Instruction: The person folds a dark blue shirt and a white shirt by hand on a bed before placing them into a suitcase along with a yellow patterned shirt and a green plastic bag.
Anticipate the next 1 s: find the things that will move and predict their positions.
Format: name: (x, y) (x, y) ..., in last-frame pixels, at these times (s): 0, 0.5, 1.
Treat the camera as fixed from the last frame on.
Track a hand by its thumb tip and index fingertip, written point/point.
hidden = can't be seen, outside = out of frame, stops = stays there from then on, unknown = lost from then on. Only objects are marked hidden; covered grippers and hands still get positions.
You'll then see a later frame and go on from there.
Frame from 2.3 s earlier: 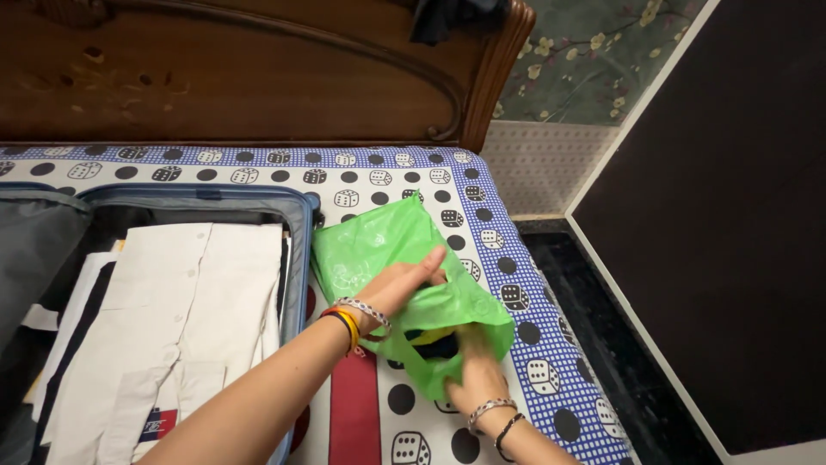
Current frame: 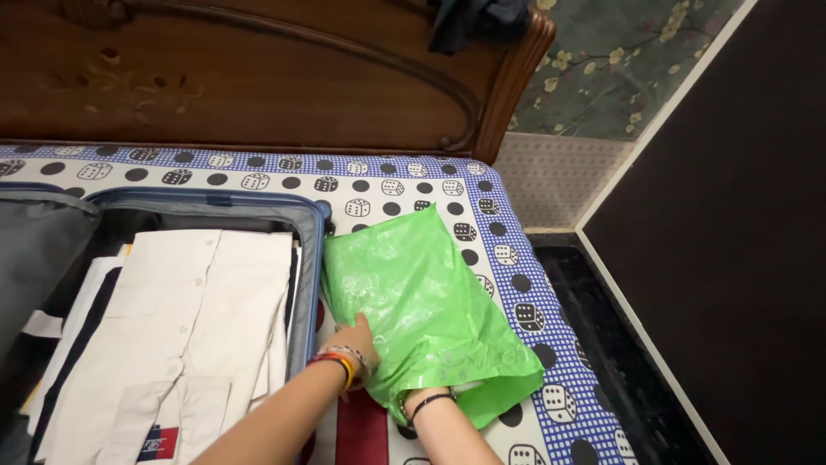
green plastic bag: (419, 310) (475, 349) (481, 346)
left hand: (361, 362)/(358, 329) (372, 307)/(369, 309) (363, 288)/(358, 295)

